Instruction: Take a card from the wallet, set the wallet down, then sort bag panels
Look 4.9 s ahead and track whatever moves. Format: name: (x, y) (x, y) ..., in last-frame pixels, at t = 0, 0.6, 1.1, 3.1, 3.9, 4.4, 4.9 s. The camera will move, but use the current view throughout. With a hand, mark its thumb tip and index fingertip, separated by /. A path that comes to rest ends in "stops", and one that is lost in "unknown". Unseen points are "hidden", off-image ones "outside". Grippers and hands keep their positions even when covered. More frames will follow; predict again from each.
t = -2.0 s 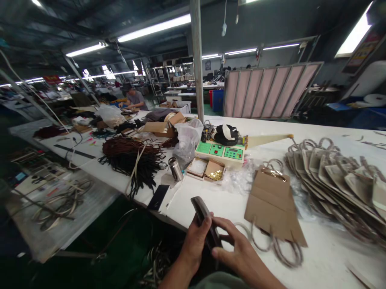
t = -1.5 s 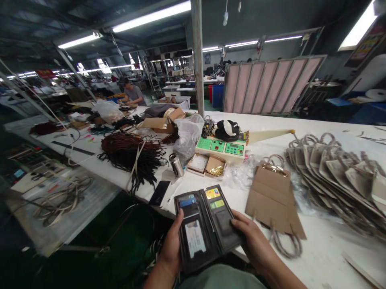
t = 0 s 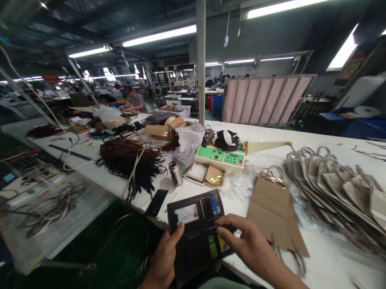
black wallet: (199, 235) (200, 241) (199, 240) (173, 249) (158, 248) (162, 243) (165, 235)
white ID card: (187, 214) (193, 222) (194, 223) (172, 234) (199, 210) (194, 212) (194, 212)
green card: hidden hidden hidden hidden (152, 228) (155, 223) (158, 215)
left hand: (183, 224)/(187, 214) (189, 232)/(191, 217) (192, 232)/(195, 222) (164, 239)/(167, 240) (147, 232)/(153, 232) (150, 227)/(160, 228) (153, 222)/(165, 222)
right hand: (218, 230)/(215, 232) (211, 215)/(205, 212) (209, 216)/(206, 216) (181, 232)/(183, 238) (205, 211)/(206, 214) (192, 220)/(190, 224) (182, 234)/(180, 237)

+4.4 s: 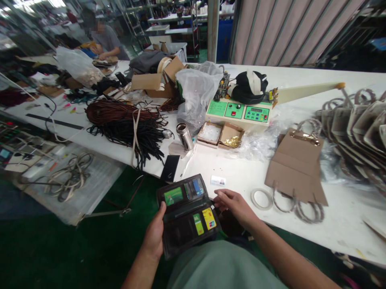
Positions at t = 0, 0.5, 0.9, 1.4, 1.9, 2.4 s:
black wallet: (188, 215) (192, 214) (192, 214) (194, 218) (196, 220) (197, 227)
green card: (174, 196) (178, 193) (181, 194) (186, 200) (188, 203) (190, 208)
left hand: (170, 203)/(181, 199) (173, 199)/(185, 195) (174, 200)/(183, 193) (179, 206)/(184, 195) (181, 208)/(184, 197) (182, 215)/(187, 203)
right hand: (220, 192)/(215, 193) (221, 219)/(213, 217) (220, 215)/(217, 207) (208, 198)/(206, 199) (212, 200)/(208, 198) (210, 204)/(209, 203)

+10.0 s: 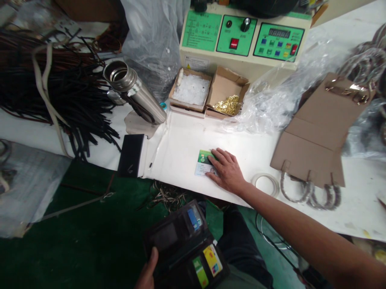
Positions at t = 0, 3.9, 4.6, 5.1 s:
black wallet: (184, 252) (300, 169) stops
green card: (205, 157) (207, 148) stops
left hand: (154, 244)/(151, 234) outside outside outside
right hand: (208, 173)/(208, 157) outside outside outside

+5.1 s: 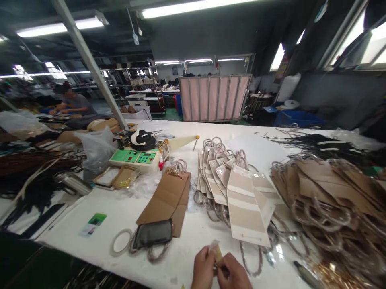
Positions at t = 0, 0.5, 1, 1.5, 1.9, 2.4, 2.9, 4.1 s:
yellowish tape strip: (217, 257) (279, 262) (326, 280) (265, 217) (246, 203) (243, 203) (240, 202) (234, 194)
beige striped bag panel: (245, 206) (245, 206) (245, 206) (245, 206) (245, 200) (237, 200) (219, 201) (215, 206)
beige striped bag panel: (264, 206) (264, 206) (264, 206) (264, 206) (264, 206) (264, 206) (245, 184) (244, 186)
left hand: (219, 244)/(218, 253) (268, 225)/(264, 232) (313, 252)/(293, 229) (270, 211)/(266, 218) (248, 194)/(245, 202) unknown
right hand: (217, 270)/(218, 273) (292, 232)/(279, 220) (318, 249)/(301, 245) (278, 202)/(271, 200) (256, 172)/(255, 174) (252, 166)/(252, 169) (228, 171)/(226, 169) (238, 156)/(237, 157)

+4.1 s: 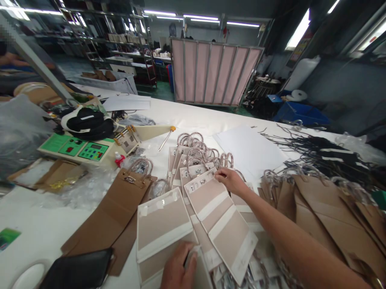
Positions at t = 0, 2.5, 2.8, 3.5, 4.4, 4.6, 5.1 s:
yellowish tape strip: (194, 257) outside outside (191, 266) (188, 261) (194, 261) outside
left hand: (197, 253)/(201, 250) outside outside (195, 265)/(197, 265) (193, 264)/(199, 256) (195, 269)/(196, 242) outside

